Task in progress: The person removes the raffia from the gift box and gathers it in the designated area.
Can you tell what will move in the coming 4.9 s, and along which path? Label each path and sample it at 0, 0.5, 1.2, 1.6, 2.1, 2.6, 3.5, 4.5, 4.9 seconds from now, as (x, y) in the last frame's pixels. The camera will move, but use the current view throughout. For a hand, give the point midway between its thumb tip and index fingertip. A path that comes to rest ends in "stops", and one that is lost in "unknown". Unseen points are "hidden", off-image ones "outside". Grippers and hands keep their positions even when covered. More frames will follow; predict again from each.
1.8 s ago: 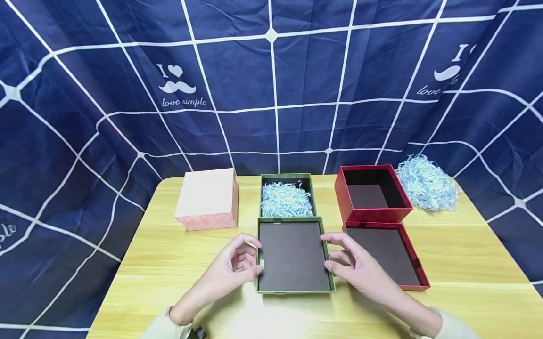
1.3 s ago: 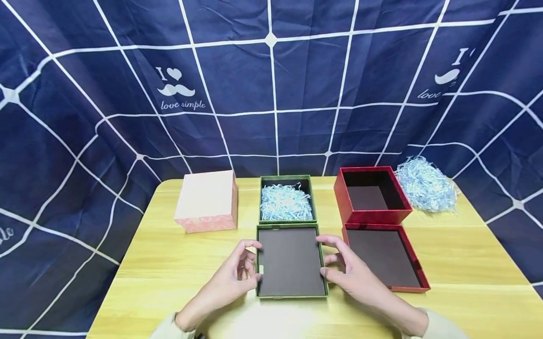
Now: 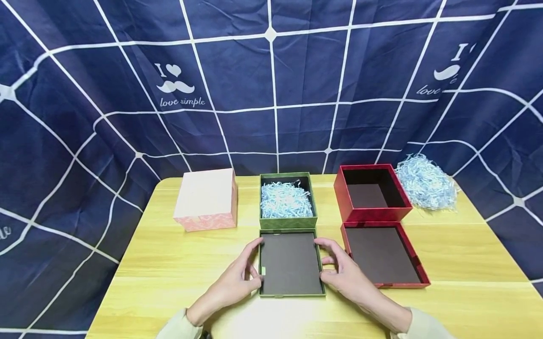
left hand: (269, 261) (269, 259) (261, 236) (263, 218) (269, 201) (274, 197) stops
right hand: (325, 259) (325, 256) (329, 224) (328, 198) (302, 183) (287, 191) (274, 201) (279, 197) (284, 191)

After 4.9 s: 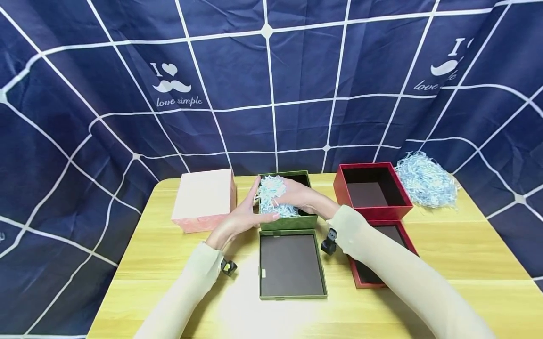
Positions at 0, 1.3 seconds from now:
bunch of light blue raffia: (276, 196) (310, 170)
right hand: (282, 191) (316, 162)

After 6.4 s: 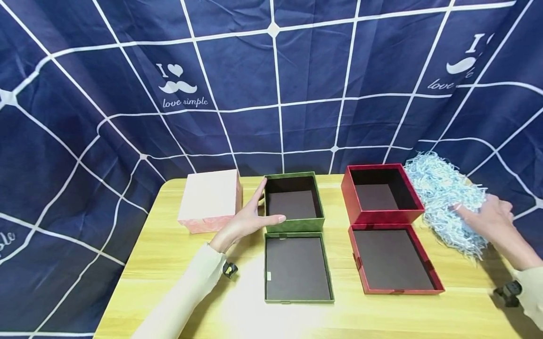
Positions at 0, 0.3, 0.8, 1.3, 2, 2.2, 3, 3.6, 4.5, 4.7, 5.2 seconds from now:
left hand: (282, 197) (280, 196) (275, 189) (271, 181) (257, 178) (251, 181) (215, 187) (191, 189) (184, 192) (187, 192) (192, 190)

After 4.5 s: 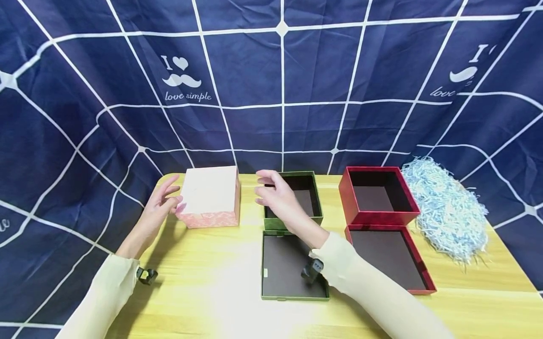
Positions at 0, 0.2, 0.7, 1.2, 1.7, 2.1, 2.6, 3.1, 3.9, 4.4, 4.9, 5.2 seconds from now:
pink box lid: (208, 191) (208, 191) (207, 191) (208, 191) (207, 191) (206, 192) (207, 192) (206, 190) (201, 186) (199, 188) (195, 190) (195, 190)
left hand: (184, 186) (187, 187) (192, 185) (193, 186) (193, 186) (193, 187) (194, 187) (193, 185) (185, 174) (178, 181) (170, 194) (169, 195)
right hand: (263, 182) (252, 184) (240, 183) (239, 186) (237, 185) (237, 185) (237, 185) (237, 183) (236, 178) (239, 176) (236, 186) (237, 186)

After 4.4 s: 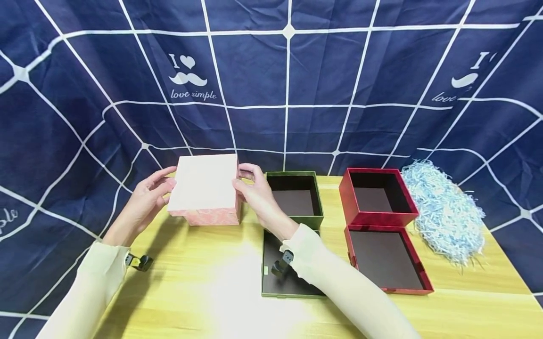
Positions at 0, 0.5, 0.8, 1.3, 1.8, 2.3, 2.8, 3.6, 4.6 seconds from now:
pink box lid: (204, 184) (200, 185) (200, 185) (186, 187) (188, 209) (196, 218) (200, 234) (204, 248) (206, 252)
left hand: (183, 177) (174, 189) (173, 190) (164, 194) (159, 198) (169, 219) (170, 234) (181, 249) (186, 253)
right hand: (242, 174) (238, 183) (240, 184) (238, 185) (240, 201) (234, 221) (234, 235) (237, 246) (239, 248)

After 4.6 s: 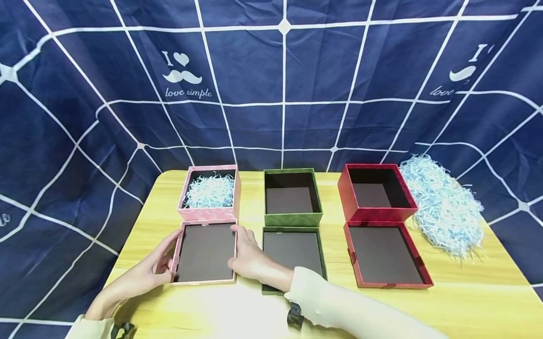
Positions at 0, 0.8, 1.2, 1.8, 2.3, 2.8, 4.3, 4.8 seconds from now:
bunch of light blue raffia: (210, 192) (210, 192) (210, 192) (210, 192) (210, 192) (210, 192) (196, 186) (194, 189)
left hand: (185, 253) (182, 245) (178, 226) (178, 207) (183, 196) (196, 188) stops
right hand: (239, 247) (236, 238) (235, 227) (229, 197) (223, 179) (214, 178) (197, 194) (196, 198)

